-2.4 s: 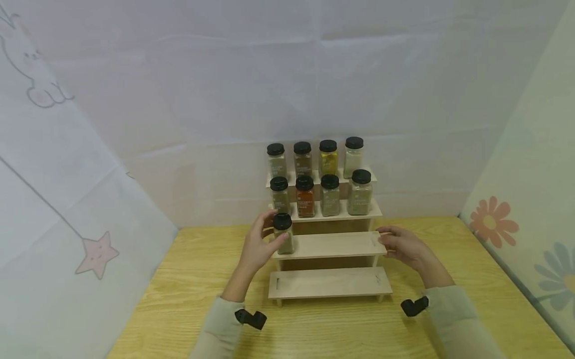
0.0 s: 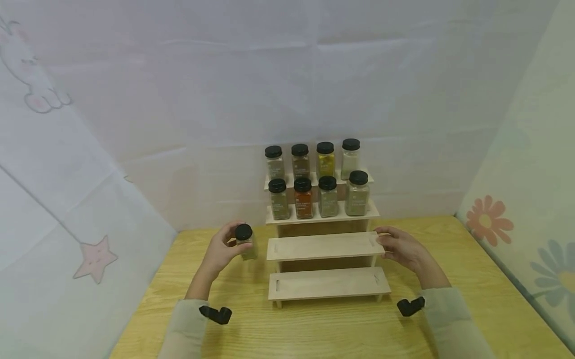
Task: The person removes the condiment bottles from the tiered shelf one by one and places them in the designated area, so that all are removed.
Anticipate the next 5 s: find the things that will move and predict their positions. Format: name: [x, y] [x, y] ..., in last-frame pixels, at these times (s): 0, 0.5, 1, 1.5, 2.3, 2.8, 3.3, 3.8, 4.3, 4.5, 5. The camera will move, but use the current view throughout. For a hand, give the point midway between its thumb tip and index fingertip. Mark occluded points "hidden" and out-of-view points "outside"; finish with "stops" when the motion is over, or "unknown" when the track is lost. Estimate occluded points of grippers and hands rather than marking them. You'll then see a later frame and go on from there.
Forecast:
left hand: [241, 234] [242, 234] [247, 233] [247, 235] [250, 211] [257, 198] [264, 191] [268, 190] [272, 188] stops

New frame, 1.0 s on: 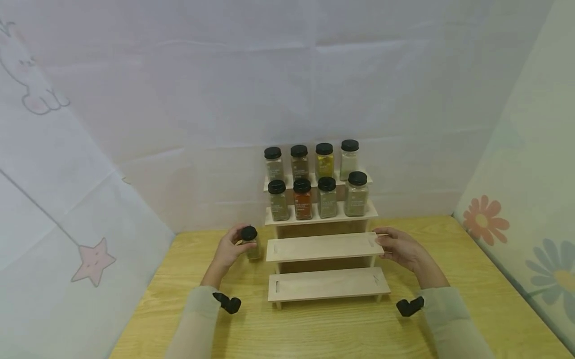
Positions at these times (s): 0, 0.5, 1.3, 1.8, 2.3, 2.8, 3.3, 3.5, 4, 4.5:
black-lidded jar of brownish-green spice: [279, 200] [279, 200] [279, 200] [279, 200] [279, 200] [279, 200] [279, 201] [279, 200] [278, 201] [267, 199]
left hand: [246, 234] [247, 236] [249, 212] [256, 199] [264, 192] [268, 191] [271, 189] [273, 189] [274, 189] [262, 188]

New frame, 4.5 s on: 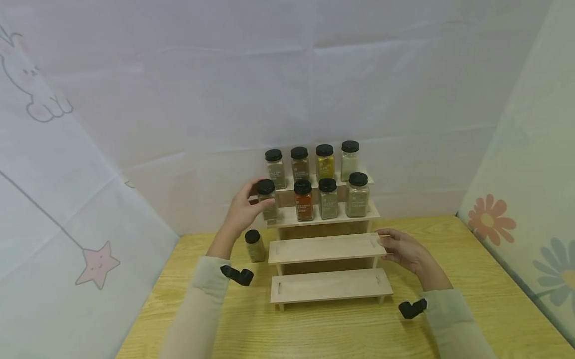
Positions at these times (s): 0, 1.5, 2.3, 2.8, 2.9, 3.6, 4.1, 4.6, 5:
black-lidded jar of brownish-green spice: [268, 200] [230, 226] [228, 235] [230, 241] [230, 241] [232, 245] stops
left hand: [263, 190] [224, 216] [220, 227] [223, 232] [224, 233] [226, 237] [226, 239] [226, 237] [226, 223]

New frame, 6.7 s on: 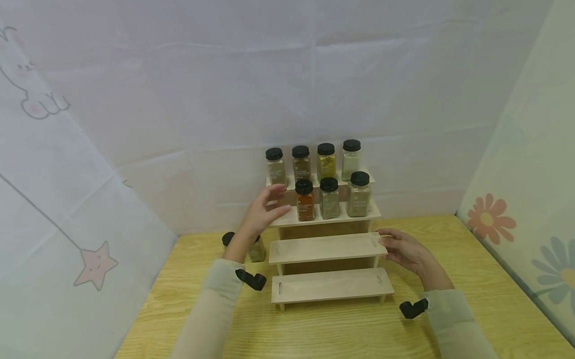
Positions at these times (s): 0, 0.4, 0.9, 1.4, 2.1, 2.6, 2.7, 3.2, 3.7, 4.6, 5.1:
black-lidded jar of red spice: [305, 200] [305, 200] [305, 200] [305, 200] [305, 200] [301, 200] [300, 200] [281, 202] [259, 206] [231, 224] [219, 230]
left hand: [280, 196] [287, 194] [293, 192] [298, 193] [300, 191] [297, 191] [294, 191] [277, 193] [255, 199] [224, 216] [211, 222]

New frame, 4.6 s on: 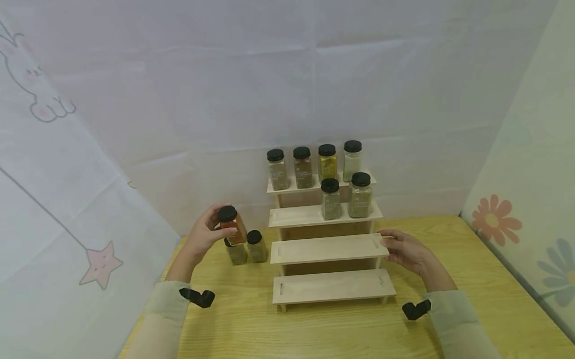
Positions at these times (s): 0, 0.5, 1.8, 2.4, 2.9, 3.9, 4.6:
black-lidded jar of red spice: [232, 225] [221, 231] [210, 245] [210, 250] stops
left hand: [225, 217] [212, 224] [203, 238] [204, 243] [205, 244] [214, 215] [246, 204]

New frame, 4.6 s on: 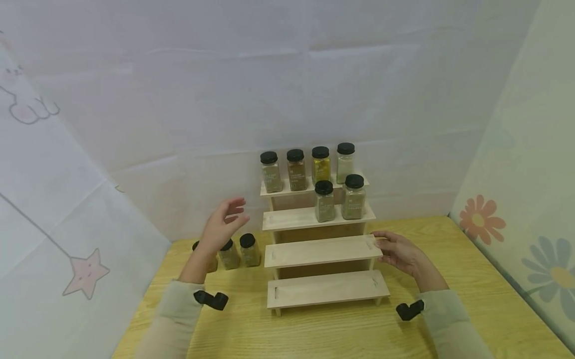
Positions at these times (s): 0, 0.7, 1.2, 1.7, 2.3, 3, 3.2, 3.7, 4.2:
black-lidded jar of pale gray spice: [324, 201] [324, 201] [324, 201] [324, 201] [324, 201] [325, 201] [324, 201] [322, 204] [313, 212]
left hand: [239, 207] [274, 202] [292, 200] [305, 199] [313, 196] [318, 193] [318, 192] [317, 195] [308, 203]

